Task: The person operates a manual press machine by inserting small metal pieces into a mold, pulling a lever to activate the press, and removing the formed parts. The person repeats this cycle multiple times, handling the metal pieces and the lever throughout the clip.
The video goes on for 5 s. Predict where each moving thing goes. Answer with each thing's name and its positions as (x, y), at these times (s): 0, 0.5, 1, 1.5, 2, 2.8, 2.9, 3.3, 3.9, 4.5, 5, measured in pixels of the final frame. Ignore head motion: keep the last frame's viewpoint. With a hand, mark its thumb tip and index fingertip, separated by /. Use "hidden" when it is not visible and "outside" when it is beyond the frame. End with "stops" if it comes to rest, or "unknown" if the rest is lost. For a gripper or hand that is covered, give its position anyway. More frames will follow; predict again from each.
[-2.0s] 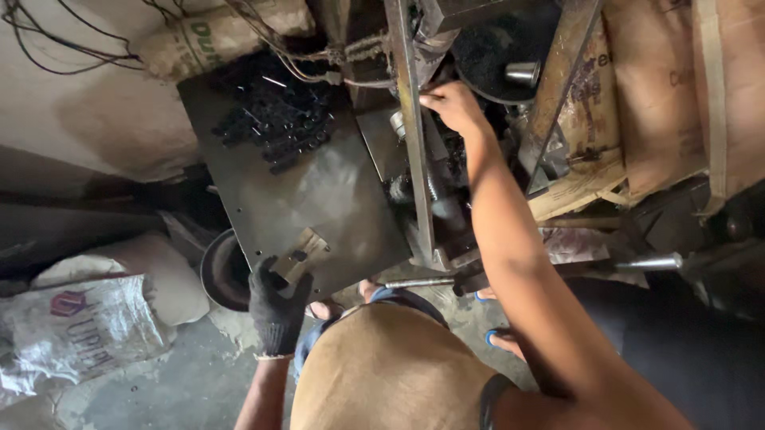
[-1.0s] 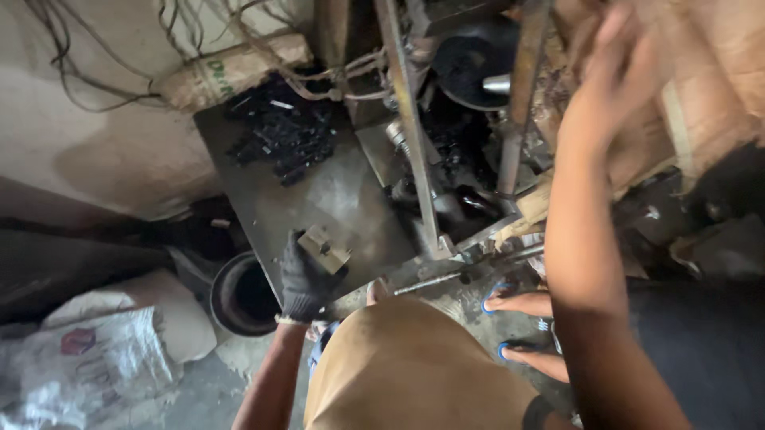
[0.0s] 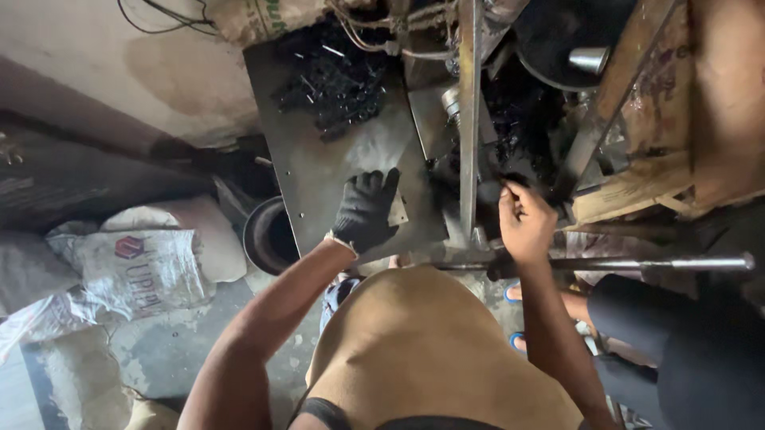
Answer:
metal mold half with guide pins: (380, 205) (349, 204) (327, 225) (331, 222) (336, 224) (328, 218) (328, 215) (343, 214) (404, 108) hidden hidden
metal mold half with round cavities: (397, 210) (375, 195) (375, 195) (375, 195) (375, 195) (360, 217) (353, 216) (355, 218) (418, 112) hidden hidden
left hand: (397, 228)/(395, 169) (370, 227)/(343, 169) (342, 253)/(315, 192) (351, 251)/(306, 193) (356, 257)/(316, 206) (339, 249)/(312, 199) (338, 246)/(315, 195) (359, 237)/(329, 208) (418, 127)/(390, 109) (415, 94)/(409, 82) (431, 93)/(424, 88)
right hand: (505, 190)/(508, 181) (491, 205)/(492, 198) (347, 214)/(351, 210) (394, 195)/(390, 192) (380, 114)/(386, 95) (374, 241)/(341, 199) (364, 242)/(334, 199) (404, 235)/(406, 204) (497, 193)/(502, 181) (498, 190)/(502, 186) (511, 188)/(515, 189)

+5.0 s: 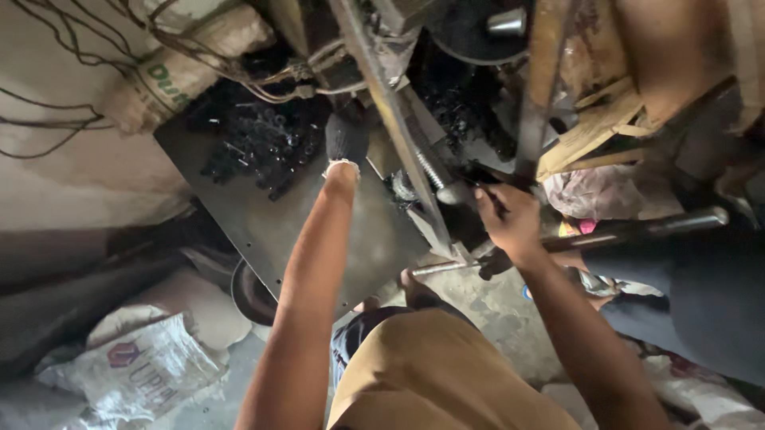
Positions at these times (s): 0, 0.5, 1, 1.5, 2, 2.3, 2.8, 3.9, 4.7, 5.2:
long steel screw handle bar: (493, 259) (493, 259) (481, 258) (481, 252) (490, 262) (500, 257) (499, 256) (469, 245) (478, 248) (480, 247)
small black switch lever: hidden hidden hidden hidden hidden hidden hidden (574, 98) (575, 71) (580, 67)
left hand: (370, 111)/(362, 107) (368, 187)/(362, 170) (332, 299)/(326, 284) (352, 301)/(352, 287) (438, 296)/(430, 272) (433, 303)/(418, 301) (415, 335)/(399, 338) (432, 301)/(428, 300) (453, 295)/(437, 302) (450, 297)/(438, 300)
right hand: (478, 190)/(483, 189) (542, 216)/(540, 200) (509, 254)/(515, 236) (542, 260)/(527, 241) (683, 158)/(683, 156) (676, 142)/(677, 132) (623, 140)/(610, 141) (568, 101)/(562, 82) (560, 59)/(553, 59) (566, 59)/(560, 54)

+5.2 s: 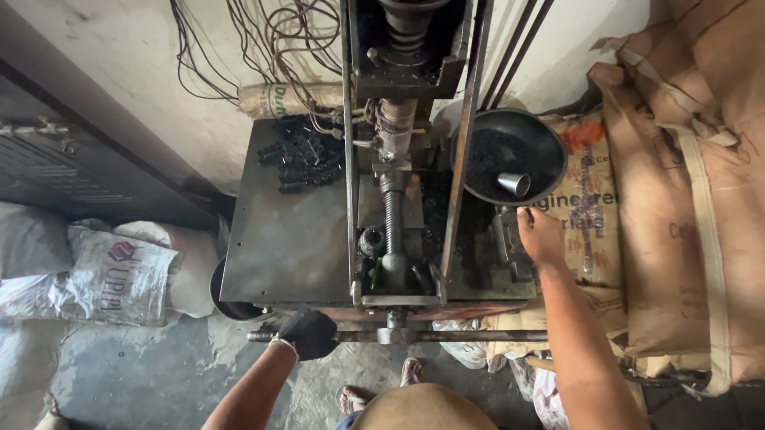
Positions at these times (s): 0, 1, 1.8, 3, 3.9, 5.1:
long steel screw handle bar: (396, 334) (395, 335) (396, 335) (398, 337) (396, 327) (414, 332)
small black switch lever: (533, 225) (526, 220) (528, 222) (529, 215) (534, 279) (551, 277)
left hand: (335, 341)/(325, 339) (333, 342)/(321, 342) (336, 341)/(322, 342) (334, 341)/(326, 341) (333, 331)/(326, 329) (321, 332)/(311, 331)
right hand: (521, 210)/(523, 209) (519, 209)/(523, 210) (522, 211)/(525, 209) (539, 208)/(536, 204) (538, 268)/(537, 261) (551, 274)/(542, 267)

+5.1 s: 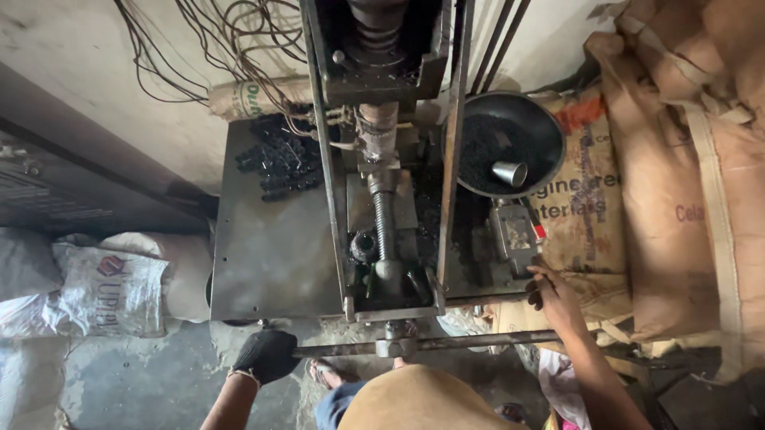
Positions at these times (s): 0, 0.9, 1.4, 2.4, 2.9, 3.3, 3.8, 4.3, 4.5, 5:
long steel screw handle bar: (396, 346) (392, 354) (396, 364) (390, 343) (391, 338) (398, 332) (402, 332) (402, 328) (406, 315) (404, 337)
small steel cup: (509, 173) (510, 169) (497, 157) (532, 125) (502, 87) (466, 42) outside (524, 153) (502, 161) (502, 161)
small black switch lever: (534, 287) hidden hidden hidden (528, 273) (528, 273) (528, 273) (536, 248) (539, 238) (546, 213)
left hand: (297, 355)/(288, 354) (295, 360)/(286, 360) (295, 367)/(286, 368) (296, 350)/(288, 349) (295, 349)/(291, 343) (304, 344)/(298, 334) (304, 343)/(301, 333) (307, 336)/(303, 332) (301, 334)/(296, 331) (304, 327)/(298, 325)
right hand: (539, 277)/(529, 269) (508, 171)/(518, 171) (494, 161)/(493, 158) (516, 145)/(531, 142) unknown

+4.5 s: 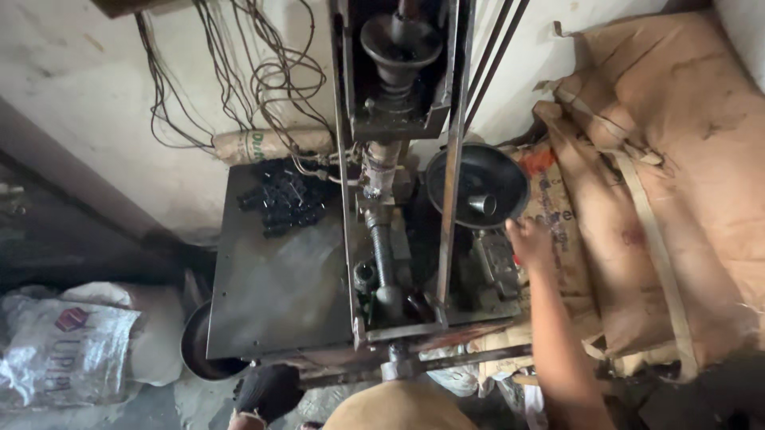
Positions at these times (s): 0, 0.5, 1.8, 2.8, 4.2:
long steel screw handle bar: (400, 368) (397, 398) (411, 402) (413, 393) (417, 392)
small black switch lever: (523, 272) (526, 250) (515, 260) (530, 315) hidden
left hand: (289, 400)/(282, 398) (293, 391)/(285, 390) (299, 418)/(291, 417) (292, 414)/(284, 414) (295, 413)/(286, 413)
right hand: (504, 224)/(515, 231) (512, 240)/(513, 244) (519, 237)/(516, 250) (532, 303)/(531, 297) (506, 177)/(508, 175)

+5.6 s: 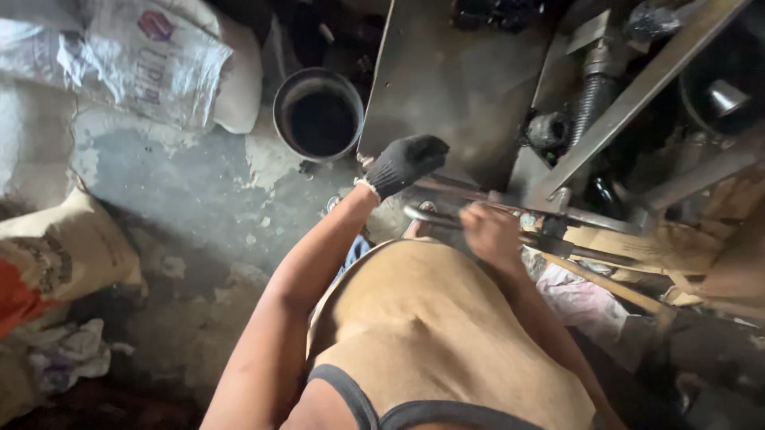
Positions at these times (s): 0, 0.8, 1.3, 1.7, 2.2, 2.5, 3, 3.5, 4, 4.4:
metal mold half with guide pins: hidden hidden hidden hidden (560, 64) (461, 114) (461, 135) (496, 155) (486, 153) (432, 140)
metal mold half with round cavities: hidden hidden hidden hidden (556, 79) (466, 127) (473, 140) (499, 169) (488, 154) (488, 154)
long steel screw handle bar: (544, 239) (545, 250) (565, 269) stops
left hand: (441, 162)/(444, 151) (436, 183)/(442, 171) (577, 124)/(578, 103) (627, 40)/(615, 9) (537, 92)/(537, 43) (453, 157)/(444, 105) (482, 162)/(468, 110) (499, 185)/(535, 126) (483, 173)/(513, 122) (424, 177)/(428, 98)
right hand: (468, 218)/(469, 213) outside outside/(743, 94) (640, 82)/(623, 86) (609, 188)/(611, 183) (591, 195)/(600, 193) (599, 204)/(602, 206) (607, 202)/(610, 203) (616, 212)/(619, 205) (485, 153)/(497, 151)

